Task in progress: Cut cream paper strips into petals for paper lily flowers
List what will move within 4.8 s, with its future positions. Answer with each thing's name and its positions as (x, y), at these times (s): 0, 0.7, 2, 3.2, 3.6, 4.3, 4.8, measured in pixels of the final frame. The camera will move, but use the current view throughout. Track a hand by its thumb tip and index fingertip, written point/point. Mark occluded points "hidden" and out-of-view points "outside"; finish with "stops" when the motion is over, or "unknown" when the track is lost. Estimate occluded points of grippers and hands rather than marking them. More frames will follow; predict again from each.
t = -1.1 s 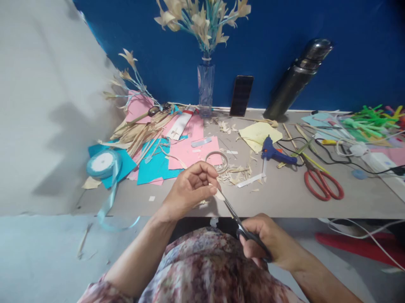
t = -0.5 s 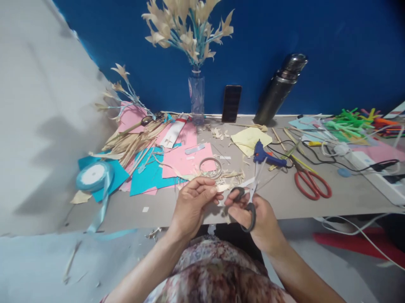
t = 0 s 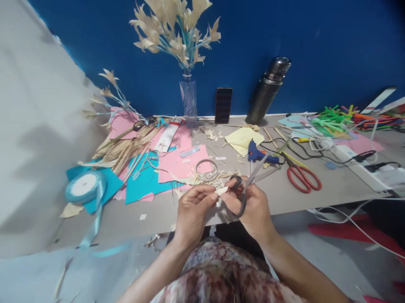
black-handled scissors: (244, 188) (247, 184) (275, 185) hidden (237, 213) (264, 188) (260, 183)
small cream paper petal: (221, 190) (217, 200) (213, 187) hidden hidden hidden hidden
cream paper strip piece: hidden hidden hidden (180, 194) (180, 194) (179, 198) (189, 176)
left hand: (217, 194)/(212, 191) (217, 204)/(215, 208) (212, 191)/(211, 192) (244, 197)/(241, 182) (241, 208)/(250, 231) (173, 196)/(181, 196) (189, 179)/(186, 187)
right hand: (222, 195)/(228, 188) (227, 196)/(228, 191) (254, 188)/(259, 186) unknown

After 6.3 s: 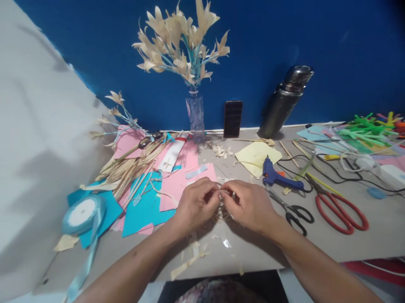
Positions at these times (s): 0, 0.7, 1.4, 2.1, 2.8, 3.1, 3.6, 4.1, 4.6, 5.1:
cream paper strip piece: (220, 194) (218, 193) (221, 196) (217, 190) (220, 201) (220, 205) (221, 201) (224, 196) (223, 197) (223, 193)
left hand: (217, 193)/(219, 200) (213, 194)/(211, 203) (211, 194)/(211, 202) (211, 190)/(218, 187) (223, 196)/(218, 200) (218, 208)/(219, 211) (225, 204)/(220, 208) (225, 200)/(218, 204) (222, 200)/(215, 204) (220, 197)/(217, 201)
right hand: (225, 193)/(224, 196) (221, 193)/(217, 197) (228, 189)/(222, 187) (228, 180)/(222, 195) (222, 197)/(226, 203) (220, 203)/(229, 208) (219, 201)/(227, 207) (222, 202)/(225, 195) (230, 195)/(224, 187) (236, 185)/(230, 180)

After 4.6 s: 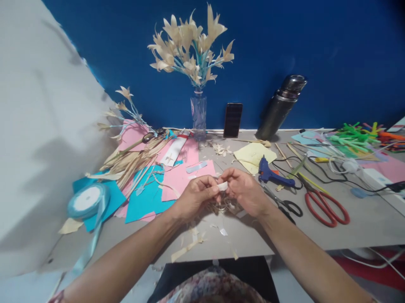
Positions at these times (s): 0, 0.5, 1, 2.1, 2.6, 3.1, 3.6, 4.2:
black-handled scissors: (280, 203) (280, 203) (280, 203) (291, 211) (234, 218) (232, 231) (247, 243) (256, 229)
cream paper strip piece: (222, 186) (222, 183) (219, 184) (217, 188) (215, 183) (220, 197) (222, 224) (231, 248)
left hand: (222, 188)/(215, 192) (220, 186)/(217, 190) (220, 185)/(217, 184) (222, 187)/(217, 177) (219, 188)/(212, 173) (226, 203)/(220, 182) (228, 230)/(223, 201) (234, 254)/(235, 216)
right hand: (229, 183)/(224, 178) (235, 175)/(229, 172) (223, 183)/(224, 177) (291, 211)/(291, 211) (225, 227)/(233, 231) (224, 244)/(234, 253) (245, 256)/(234, 257) (234, 245)/(237, 235)

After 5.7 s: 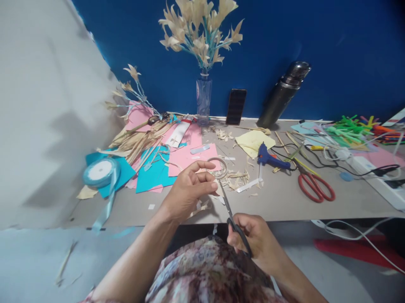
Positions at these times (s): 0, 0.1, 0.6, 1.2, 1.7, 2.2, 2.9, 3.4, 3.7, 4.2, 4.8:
black-handled scissors: (232, 221) (232, 221) (240, 219) (256, 200) (237, 218) (235, 219) (236, 222) (236, 225) (237, 226) (241, 231) (237, 230)
cream paper strip piece: (218, 190) (219, 190) (223, 197) (232, 190) (225, 182) (226, 185) (226, 187) (225, 190) (225, 191) (222, 200) (219, 198)
left hand: (223, 185)/(215, 168) (223, 186)/(215, 168) (226, 195)/(220, 173) (237, 197)/(232, 195) (230, 189)/(222, 191) (232, 191)/(222, 194) (231, 194)/(222, 197) (227, 193)/(223, 198) (224, 194)/(220, 196) (221, 198)/(215, 203) (219, 197)/(216, 201)
right hand: (221, 238)/(234, 242) (221, 238)/(233, 242) (232, 231)/(233, 236) (235, 197)/(238, 196) (239, 229)/(232, 236) (229, 232)/(232, 238) (231, 237)/(235, 243) (230, 243)/(235, 247) (230, 243)/(235, 249) (235, 256)/(241, 262) (231, 257)/(240, 261)

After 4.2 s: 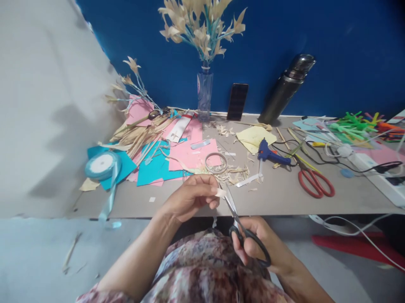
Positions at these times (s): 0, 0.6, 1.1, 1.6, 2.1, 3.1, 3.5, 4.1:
black-handled scissors: (239, 223) (235, 222) (234, 221) (234, 221) (236, 222) (254, 183) (252, 183) (250, 186)
cream paper strip piece: (221, 193) (218, 190) (218, 189) (220, 191) (220, 192) (235, 185) (235, 194) (232, 203)
left hand: (220, 191)/(214, 196) (219, 190)/(215, 193) (221, 186)/(215, 189) (222, 186)/(216, 189) (224, 188)/(216, 191) (234, 189)/(227, 193) (234, 195)/(229, 199) (235, 203)/(230, 205)
right hand: (233, 245)/(238, 252) (229, 247)/(237, 251) (228, 245)/(238, 249) (229, 243)/(240, 249) (228, 246)/(243, 248) (229, 190)/(237, 183) (233, 197)/(235, 190) (235, 204)/(238, 196)

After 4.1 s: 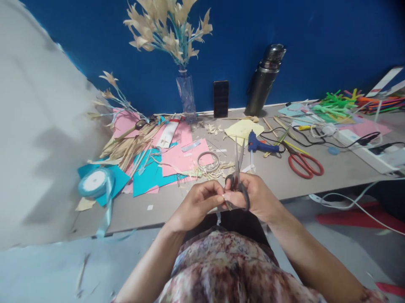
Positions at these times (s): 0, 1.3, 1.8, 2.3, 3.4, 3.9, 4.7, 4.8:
black-handled scissors: (237, 178) (268, 177) hidden hidden (270, 171) (270, 170) (265, 166) (265, 166)
cream paper strip piece: (223, 198) (202, 149) (211, 120) hidden hidden hidden hidden hidden
short cream paper strip: hidden (191, 196) (191, 196) hidden (194, 197) (189, 185) (202, 151) (200, 148)
left hand: (226, 197)/(222, 200) (203, 141)/(198, 144) (209, 121)/(210, 117) (215, 147)/(217, 154) (192, 206)/(193, 199) (188, 189)/(189, 189) (197, 149)/(199, 153) (198, 144)/(198, 149)
right hand: (225, 198)/(228, 190) (257, 176)/(263, 177) unknown

